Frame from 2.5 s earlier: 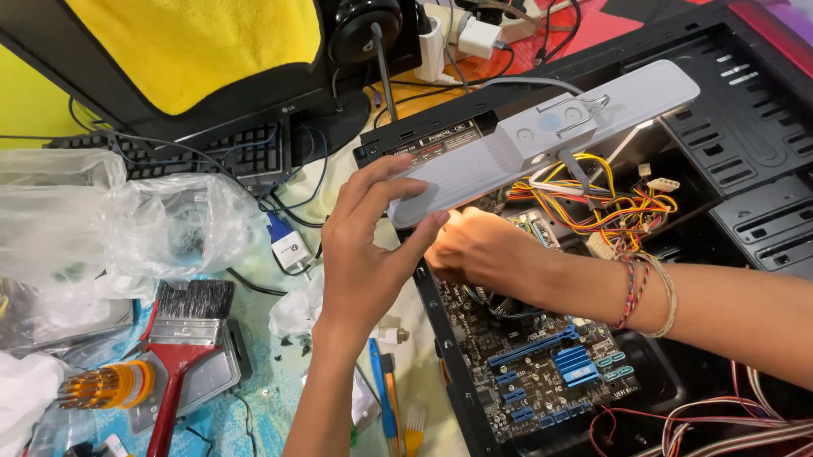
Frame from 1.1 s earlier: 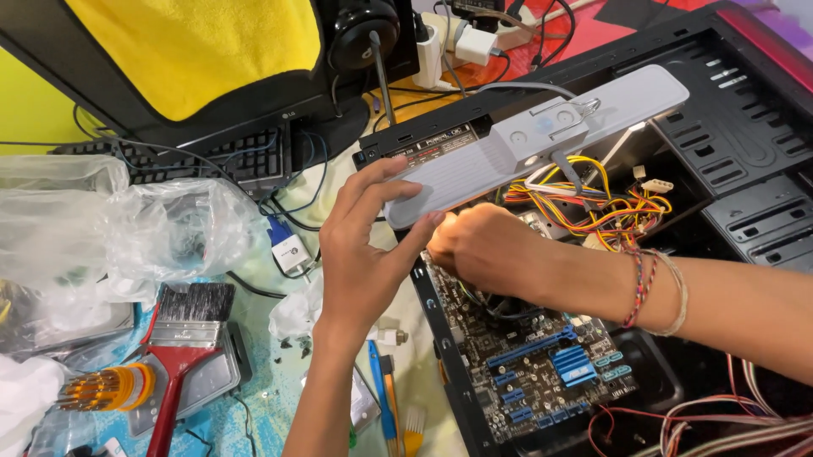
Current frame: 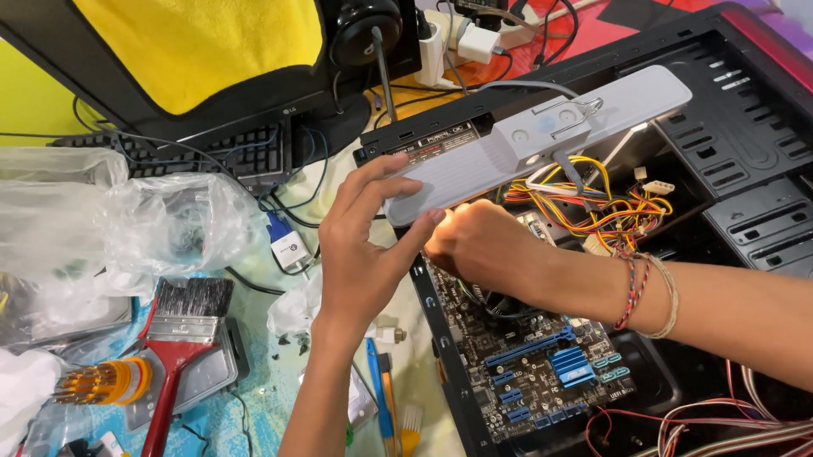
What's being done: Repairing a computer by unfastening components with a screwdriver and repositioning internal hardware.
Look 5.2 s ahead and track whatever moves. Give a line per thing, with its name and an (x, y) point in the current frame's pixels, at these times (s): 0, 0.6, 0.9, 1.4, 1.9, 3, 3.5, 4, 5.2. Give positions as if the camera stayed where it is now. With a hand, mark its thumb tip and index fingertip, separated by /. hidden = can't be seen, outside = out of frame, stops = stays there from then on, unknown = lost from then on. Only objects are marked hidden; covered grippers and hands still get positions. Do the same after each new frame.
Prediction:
orange-handled screwdriver: hidden hidden hidden hidden hidden hidden (525, 244) (502, 250) (506, 249)
gray LED lamp: (540, 140) (540, 140) (540, 141) (541, 140) (540, 140) (540, 151) (535, 163) (541, 147) (546, 144)
left hand: (436, 210)/(419, 188) (436, 210)/(419, 188) (435, 211)/(418, 190) (435, 212)/(419, 188) (435, 212)/(417, 189) (440, 220)/(417, 194) (452, 245)/(435, 209) (462, 241)/(454, 207) (462, 239)/(455, 213)
right hand: (460, 243)/(457, 259) (454, 241)/(452, 257) (462, 242)/(457, 258) (459, 238)/(448, 252) (464, 242)/(457, 263) (524, 276)/(547, 272) (531, 292)/(540, 264) (520, 321)/(517, 262) (543, 318)/(525, 261)

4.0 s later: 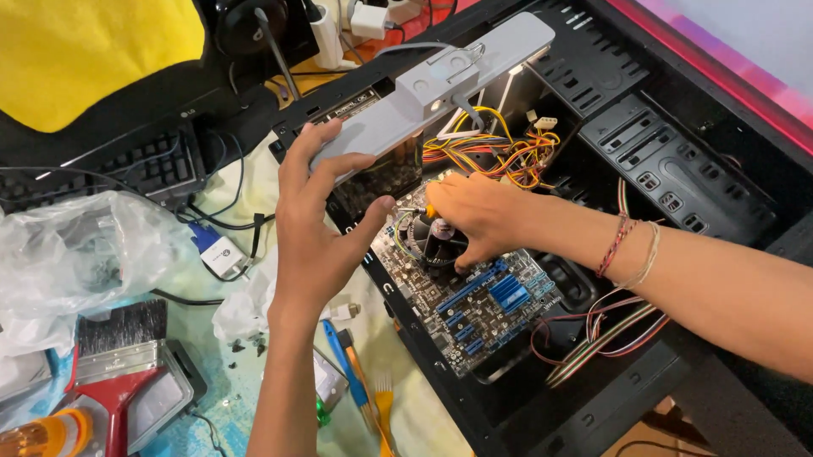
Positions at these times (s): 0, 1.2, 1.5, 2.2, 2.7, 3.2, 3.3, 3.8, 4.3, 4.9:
orange-handled screwdriver: (432, 208) (434, 205) (439, 200) (441, 203) (443, 205) (444, 174) (462, 164) (471, 185) (470, 187) (473, 205)
right hand: (462, 268)/(447, 215) (480, 260)/(453, 212) (494, 220)/(458, 204) (492, 213)/(462, 207) (492, 221)/(460, 204) (487, 210)/(461, 189) (495, 191)/(491, 180) (500, 208)/(485, 195) (505, 211)/(483, 197) (469, 228)/(503, 209)

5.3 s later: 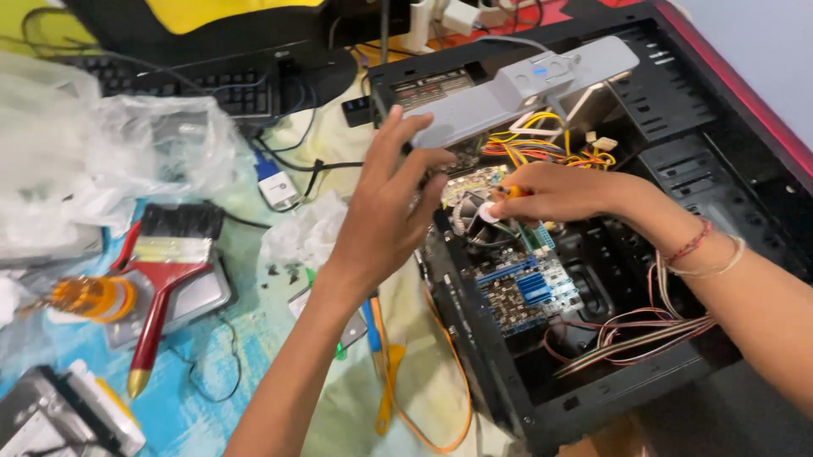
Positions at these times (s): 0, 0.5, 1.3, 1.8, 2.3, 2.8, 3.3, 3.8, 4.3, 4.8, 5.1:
orange-handled screwdriver: (513, 192) (387, 288) (302, 301) (294, 309) (285, 309) (283, 309) stops
thin black twist tie: (234, 355) (234, 355) (234, 355) (234, 355) (234, 355) (234, 355) (234, 355) (234, 355) (234, 355) (258, 378) (182, 370)
left hand: (441, 177)/(449, 169) (262, 310)/(258, 294) (238, 331)/(245, 327) (237, 327)/(246, 320) (229, 330)/(249, 328) (233, 330)/(250, 329) (232, 331)/(250, 329) (235, 330)/(252, 330) (237, 330)/(249, 324) (235, 333)/(243, 320) (248, 331)/(257, 318)
right hand: (484, 212)/(532, 215) (366, 317)/(401, 305) (308, 311)/(319, 299) (293, 316)/(312, 303) (278, 317)/(309, 310) (276, 316)/(308, 309) (277, 319)/(307, 312) (274, 323)/(306, 314) (267, 328)/(299, 321) (270, 322)/(302, 317) (276, 321)/(308, 315)

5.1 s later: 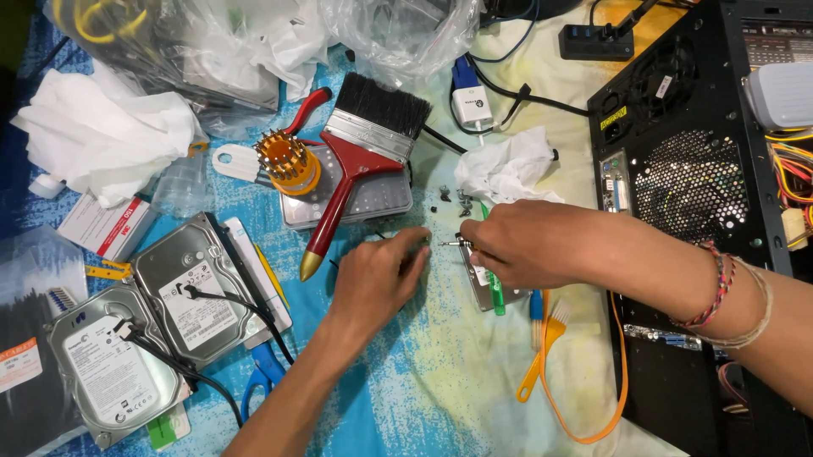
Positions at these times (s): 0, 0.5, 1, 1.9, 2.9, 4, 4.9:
orange-handled screwdriver: (470, 244) (478, 234) (484, 231) (498, 221) (506, 247) (500, 224) (503, 200)
left hand: (419, 249)/(427, 238) (429, 243)/(441, 237) (429, 241)/(431, 233) (434, 244)/(434, 237) (441, 256)/(447, 239) (458, 245)/(469, 232) (456, 244)/(441, 180)
right hand: (471, 252)/(498, 256) (479, 242)/(510, 250) (482, 233)/(517, 246) (492, 232)/(524, 241) (504, 261)/(521, 254) (502, 240)/(504, 232) (505, 212)/(517, 215)

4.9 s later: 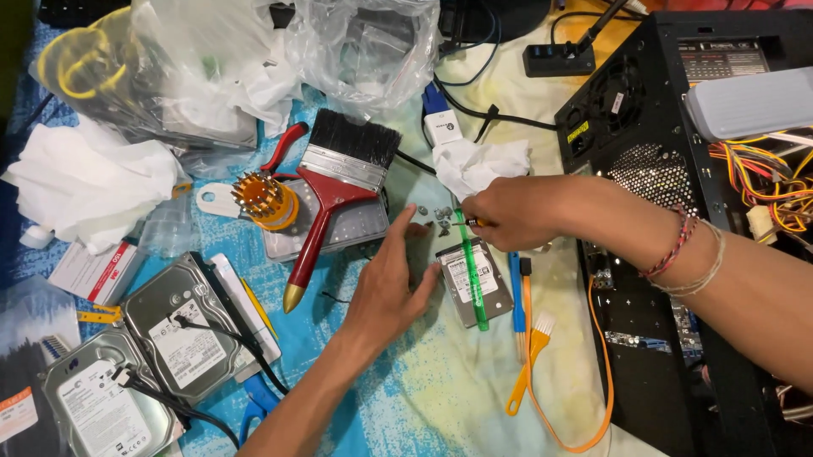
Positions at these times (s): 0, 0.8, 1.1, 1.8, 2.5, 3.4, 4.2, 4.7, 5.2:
orange-handled screwdriver: (478, 221) (492, 237) (493, 238) (492, 238) (493, 236) (494, 235) (491, 234) (489, 229) (502, 221)
left hand: (434, 268)/(414, 207) (413, 259)/(416, 237) (413, 258)/(414, 247) (417, 253)/(415, 250) (414, 258)/(416, 252) (453, 273)/(445, 236) (448, 267)/(429, 227) (447, 268)/(429, 231) (445, 268)/(434, 233)
right hand: (480, 233)/(493, 234) (488, 247)/(513, 249) (488, 247)/(512, 248) (486, 245)/(510, 247) (488, 243)/(513, 246) (487, 244)/(513, 246) (487, 243)/(514, 247) (490, 239)/(513, 244) (511, 236)/(529, 247)

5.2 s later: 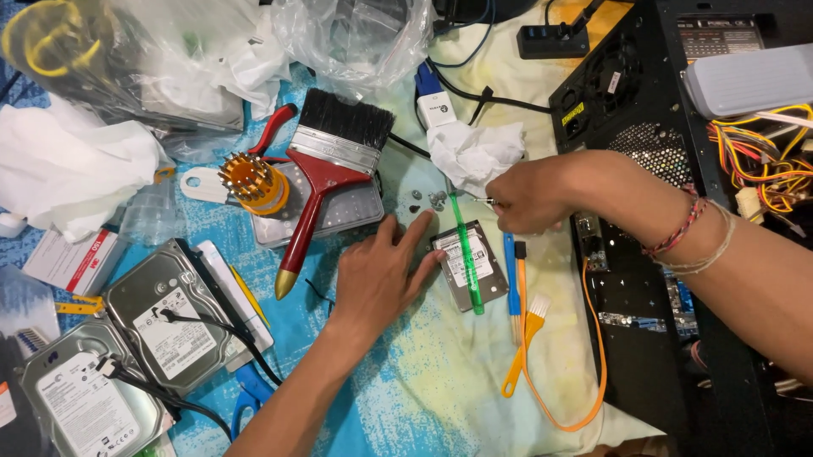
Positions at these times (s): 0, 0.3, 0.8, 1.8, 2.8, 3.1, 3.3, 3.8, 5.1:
orange-handled screwdriver: (497, 203) (520, 177) (567, 126) (437, 186) (433, 197) (441, 190) (448, 191) (502, 221) (521, 247)
translucent green stick: (465, 250) (465, 250) (465, 250) (465, 250) (465, 250) (465, 250) (465, 250) (471, 256) (506, 273)
left hand: (440, 252)/(428, 216) (436, 247)/(418, 215) (433, 248)/(410, 217) (430, 245)/(410, 215) (421, 245)/(413, 223) (416, 244)/(414, 233) (415, 244)/(414, 232) (481, 317)/(474, 247) (485, 330)/(455, 260)
right hand: (507, 219)/(524, 229) (567, 148)/(559, 128) (546, 130)/(554, 135) (448, 200)/(442, 192) (433, 217)/(436, 218) (436, 203)/(455, 210) (449, 203)/(461, 210) (484, 227)/(482, 204) (496, 231)/(496, 240)

